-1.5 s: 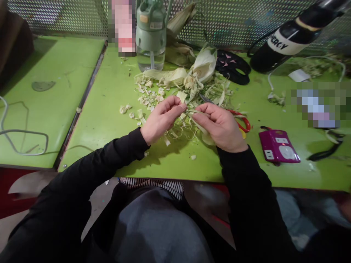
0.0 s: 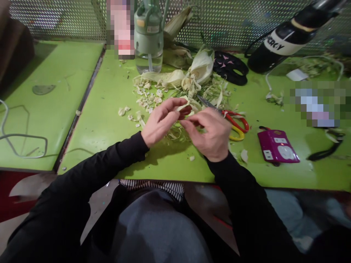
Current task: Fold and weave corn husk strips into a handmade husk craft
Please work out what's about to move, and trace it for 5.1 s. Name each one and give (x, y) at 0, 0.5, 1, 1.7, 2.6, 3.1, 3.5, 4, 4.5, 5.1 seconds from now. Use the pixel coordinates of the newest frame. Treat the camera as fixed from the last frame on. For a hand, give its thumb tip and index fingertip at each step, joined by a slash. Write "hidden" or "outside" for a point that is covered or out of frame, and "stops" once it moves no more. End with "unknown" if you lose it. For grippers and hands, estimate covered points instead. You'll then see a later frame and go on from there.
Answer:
woven corn husk strips: (184, 112) (185, 115) (184, 116) (184, 114) (185, 114) (188, 117) (187, 116) (187, 115) (188, 115) (192, 120)
left hand: (181, 110)/(186, 105) (185, 112)/(184, 109) (185, 114)/(183, 114) (185, 112)/(182, 114) (188, 113)/(182, 110) (190, 119)/(181, 112) (187, 120)/(184, 113) (186, 120)/(184, 112) (186, 118)/(185, 113) (195, 126)/(190, 119)
right hand: (179, 121)/(187, 124) (185, 119)/(188, 129) (182, 127)/(186, 137) (178, 129)/(183, 139) (187, 115)/(188, 116) (188, 112)/(189, 117) (185, 116)/(188, 117) (188, 112)/(188, 117) (193, 107)/(190, 115) (189, 110)/(189, 112)

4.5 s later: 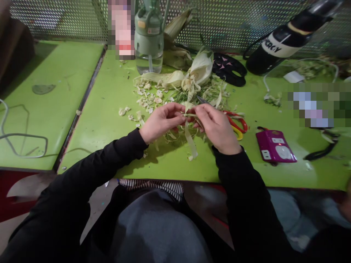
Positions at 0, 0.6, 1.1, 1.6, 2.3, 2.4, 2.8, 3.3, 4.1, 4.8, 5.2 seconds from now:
left hand: (186, 118)/(185, 113) (195, 126)/(190, 119) (192, 118)/(186, 110) (190, 119)/(182, 115) (183, 121)/(179, 116) (183, 121)/(179, 116) (182, 113)/(181, 107) (183, 115)/(183, 111) (194, 117)/(183, 117) (191, 116)/(181, 117) (190, 117)/(183, 118)
right hand: (193, 108)/(190, 116) (190, 110)/(189, 112) (190, 114)/(191, 115) (190, 112)/(192, 116) (187, 116)/(188, 120) (187, 116)/(188, 120) (183, 118)/(189, 119) (191, 116)/(189, 115) (191, 115)/(191, 116) (186, 119)/(188, 121) (190, 119)/(190, 125)

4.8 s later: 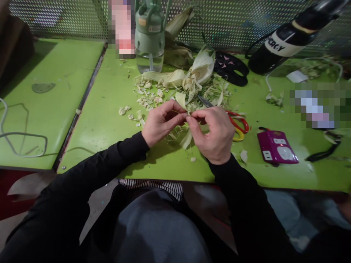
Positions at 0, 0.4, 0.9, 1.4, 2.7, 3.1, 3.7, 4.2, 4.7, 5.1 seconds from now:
woven corn husk strips: (188, 114) (189, 115) (188, 115) (190, 113) (192, 126) (194, 124) (191, 123) (194, 123) (182, 113) (180, 114)
left hand: (192, 116)/(182, 117) (191, 117)/(184, 118) (189, 116)/(184, 117) (189, 113)/(187, 113) (189, 128)/(188, 127) (197, 132)/(191, 127) (196, 128)/(189, 126) (201, 128)/(189, 129) (184, 113)/(181, 109) (181, 112)/(177, 112)
right hand: (187, 119)/(189, 121) (191, 119)/(191, 125) (187, 122)/(186, 127) (195, 115)/(195, 117) (192, 114)/(191, 118) (192, 113)/(192, 115) (189, 119)/(191, 119) (196, 117)/(199, 122) (187, 115)/(188, 121) (183, 115)/(186, 119)

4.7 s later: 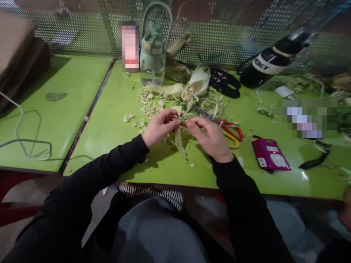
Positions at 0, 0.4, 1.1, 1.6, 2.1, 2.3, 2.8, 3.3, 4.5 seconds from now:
woven corn husk strips: (180, 121) (179, 122) (176, 114) (181, 116) (179, 114) (178, 117) (175, 116) (178, 115) (180, 117)
left hand: (182, 121)/(180, 117) (180, 120)/(176, 120) (177, 114)/(176, 112) (178, 120)/(181, 114) (178, 115)/(188, 116) (176, 110)/(186, 109) (174, 111)/(174, 107) (173, 114)/(171, 111) (175, 118)/(176, 114)
right hand: (185, 123)/(186, 128) (182, 122)/(184, 127) (179, 111)/(181, 117) (178, 110)/(181, 102) (179, 109)/(179, 110) (181, 120)/(178, 119) (176, 121)/(174, 119) (186, 107)/(186, 109) (181, 115)/(186, 112)

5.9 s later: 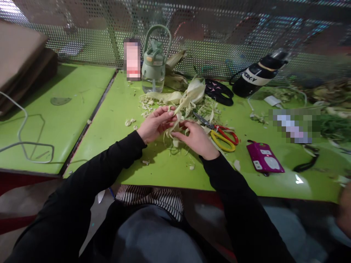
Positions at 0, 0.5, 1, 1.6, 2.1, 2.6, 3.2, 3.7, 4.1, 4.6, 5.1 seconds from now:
woven corn husk strips: (178, 118) (183, 125) (182, 125) (188, 139) (175, 122) (174, 122) (170, 125) (181, 122) (182, 121) (177, 126) (186, 127)
left hand: (172, 114)/(173, 110) (176, 126)/(176, 122) (177, 124)/(174, 120) (193, 143)/(189, 141) (178, 117)/(177, 116) (175, 114)/(180, 114) (171, 115)/(175, 115) (179, 126)/(181, 119) (180, 123)/(180, 119) (179, 126)/(178, 124) (186, 136)/(179, 130)
right hand: (170, 131)/(176, 129) (189, 114)/(186, 115) (185, 123)/(184, 111) (182, 118)/(179, 126) (185, 132)/(177, 126) (180, 124)/(183, 116) (167, 139)/(160, 138) (183, 118)/(185, 122) (184, 117)/(186, 120) (177, 129)/(178, 130) (187, 118)/(192, 121)

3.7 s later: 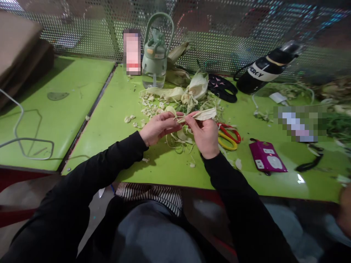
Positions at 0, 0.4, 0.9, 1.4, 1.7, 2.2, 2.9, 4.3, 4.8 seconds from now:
woven corn husk strips: (182, 119) (182, 119) (177, 123) (187, 125) (184, 122) (184, 123) (186, 133) (180, 129) (176, 129)
left hand: (179, 123)/(182, 116) (180, 120)/(181, 116) (179, 123)/(179, 121) (187, 134)/(179, 128) (183, 125)/(177, 124) (181, 123)/(176, 121) (189, 136)/(183, 137) (181, 128)/(179, 132) (178, 128)/(177, 129)
right hand: (184, 115)/(186, 119) (185, 114)/(187, 117) (178, 127)/(179, 128) (188, 116)/(193, 118) (184, 116)/(187, 118) (190, 121)/(191, 120) (176, 117)/(176, 113) (192, 108)/(185, 110) (177, 123)/(172, 124)

